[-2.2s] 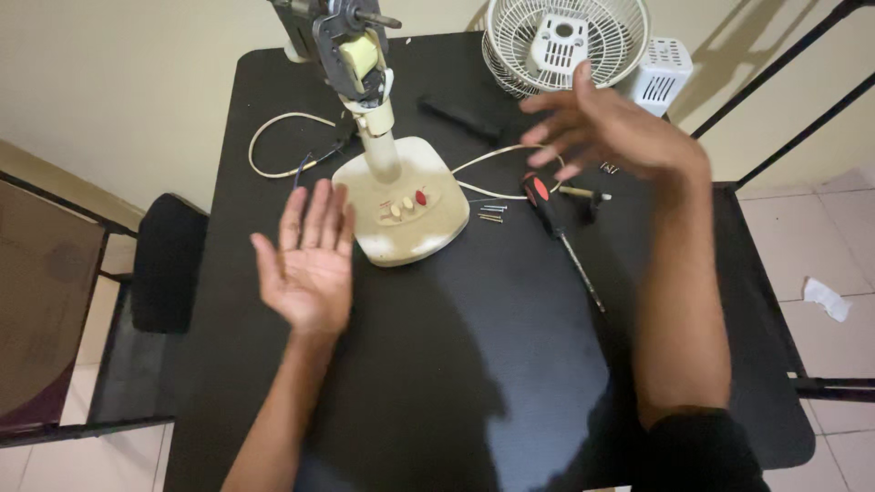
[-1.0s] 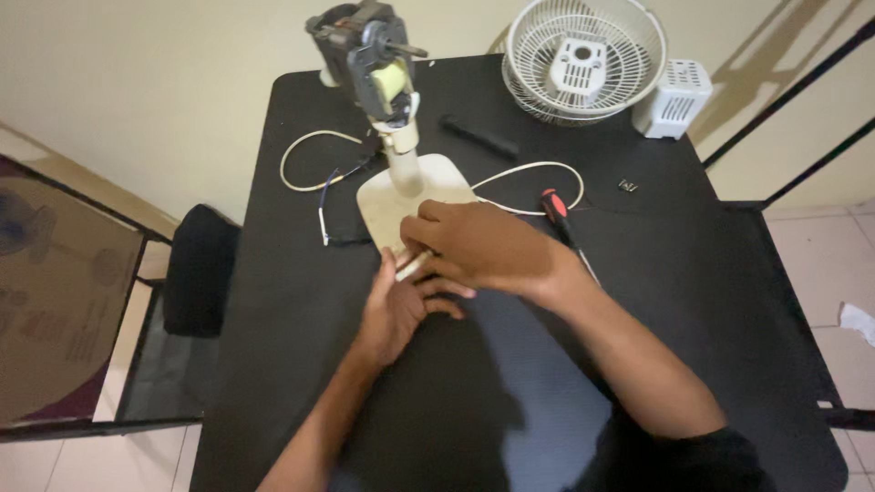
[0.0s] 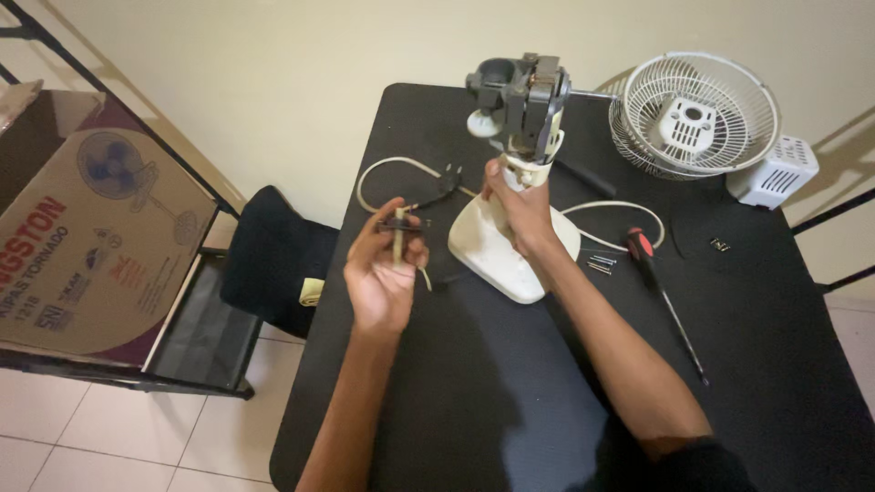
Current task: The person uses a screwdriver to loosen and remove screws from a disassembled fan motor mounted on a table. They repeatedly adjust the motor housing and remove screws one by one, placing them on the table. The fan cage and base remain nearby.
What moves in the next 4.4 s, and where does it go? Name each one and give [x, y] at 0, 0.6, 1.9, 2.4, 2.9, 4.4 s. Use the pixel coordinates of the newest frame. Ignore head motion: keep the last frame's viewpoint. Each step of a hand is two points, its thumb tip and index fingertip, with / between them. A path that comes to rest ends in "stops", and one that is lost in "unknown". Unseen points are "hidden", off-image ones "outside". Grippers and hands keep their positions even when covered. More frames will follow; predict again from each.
white fan stand with exposed motor: [522, 175] [511, 194] [530, 182] stops
dark gearbox cover with white shaft: [399, 228] [402, 223] [510, 242] [524, 225] [518, 103] [509, 149]
left hand: [384, 233]/[399, 201] [390, 228]/[396, 201] [498, 254]/[499, 232] [511, 253]/[507, 210] [491, 127]/[500, 65] [506, 188]/[506, 110]
right hand: [490, 168]/[491, 175] [480, 213]/[479, 217] [528, 253]/[519, 212] [545, 241]/[539, 191] [547, 143]/[550, 109] [514, 196]/[523, 163]

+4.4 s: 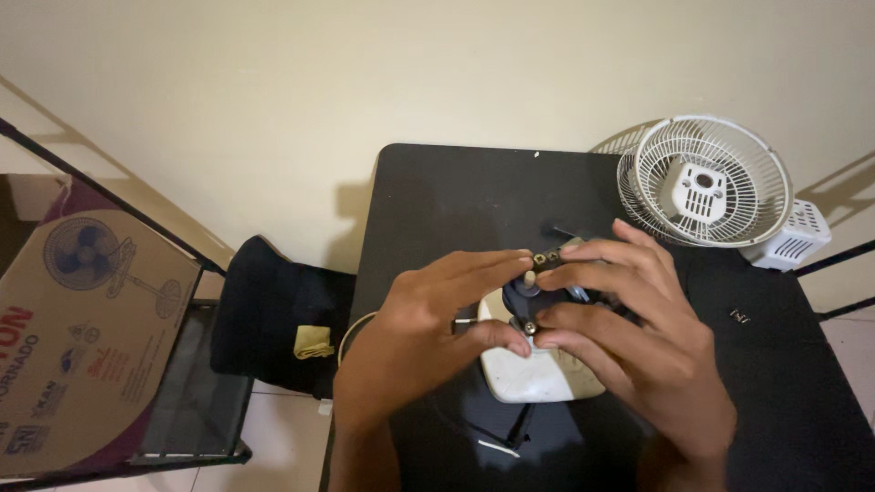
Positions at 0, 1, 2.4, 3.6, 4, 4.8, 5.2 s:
white fan stand with exposed motor: [539, 321] [539, 321] [539, 321] [539, 321] [539, 321] [539, 321] [563, 322]
left hand: [529, 350]/[524, 266] [547, 342]/[513, 265] [540, 335]/[522, 258] [538, 330]/[508, 260] [542, 324]/[508, 249] [549, 333]/[537, 290] [550, 332]/[535, 276]
right hand: [536, 349]/[545, 315] [541, 340]/[546, 255] [531, 347]/[540, 256] [543, 269]/[547, 250] [544, 268]/[537, 245] [601, 236]/[564, 231] [591, 236]/[562, 238]

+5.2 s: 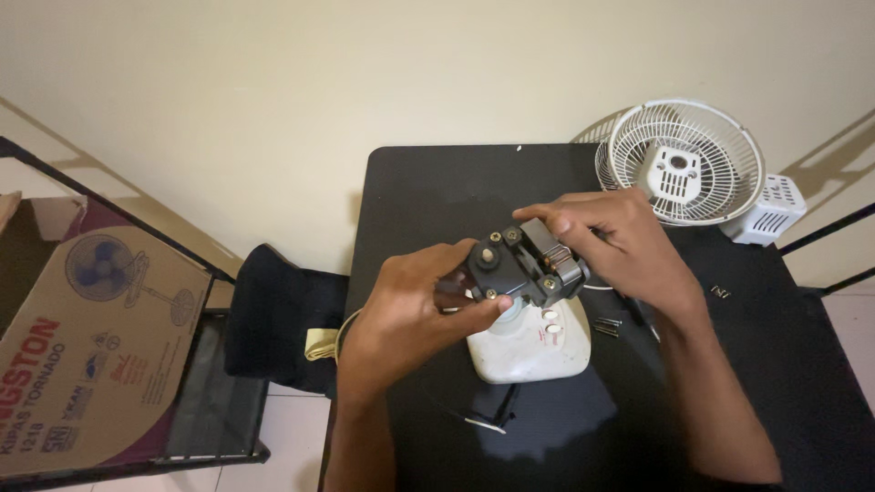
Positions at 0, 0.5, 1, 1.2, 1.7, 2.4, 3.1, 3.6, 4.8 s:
white fan stand with exposed motor: [522, 297] [522, 293] [525, 296] [523, 296] [524, 297] [520, 294] [515, 306] [516, 312] [535, 283]
dark gearbox cover with white shaft: [496, 269] [496, 264] [497, 266] [495, 266] [497, 266] [497, 263] [478, 266] [484, 267] [502, 250]
left hand: [508, 305]/[495, 255] [509, 299]/[491, 243] [512, 301]/[497, 245] [508, 302]/[494, 246] [511, 302]/[487, 238] [513, 310]/[485, 234] [507, 313]/[485, 231] [510, 316]/[487, 230] [560, 438]/[523, 376]
right hand: [545, 215]/[525, 221] [550, 209]/[526, 218] [552, 212]/[522, 218] [582, 207]/[519, 220] [508, 248]/[496, 231] [490, 223]/[503, 210] [508, 313]/[504, 289] [506, 316]/[504, 283] [659, 285]/[668, 274]

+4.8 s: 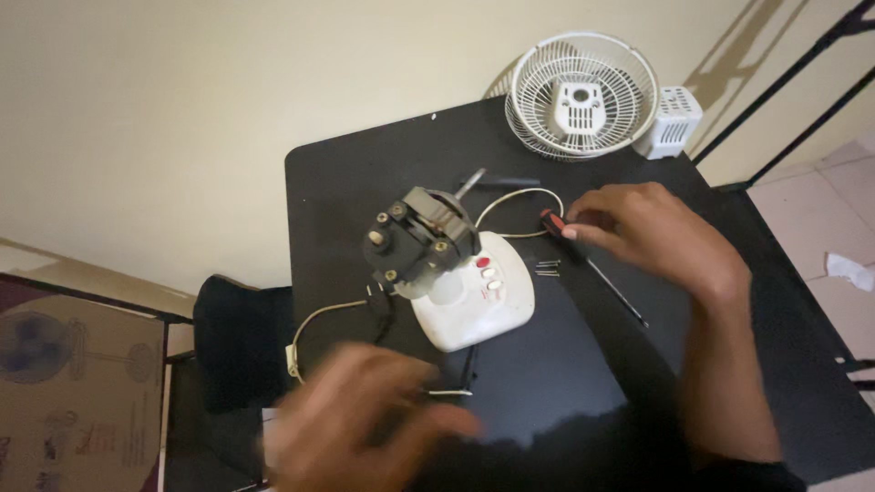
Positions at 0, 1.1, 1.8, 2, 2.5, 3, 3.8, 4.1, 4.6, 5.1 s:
red and black screwdriver: [585, 257] [615, 228] [574, 270] [578, 220] [458, 118] [372, 91] [357, 107] [327, 96] [295, 145] [290, 142]
left hand: [474, 413]/[436, 360] [616, 305]/[581, 259] [565, 337]/[560, 345] [464, 328]/[456, 319] [418, 279]/[349, 213] [422, 265]/[375, 205] [425, 263]/[377, 206] stops
right hand: [565, 237]/[574, 223] [605, 220]/[611, 211] [601, 237]/[558, 210] [647, 158]/[593, 129] [509, 40]/outside [405, 33]/outside [355, 50]/[331, 0] [317, 93]/outside [293, 121]/outside [280, 56]/outside

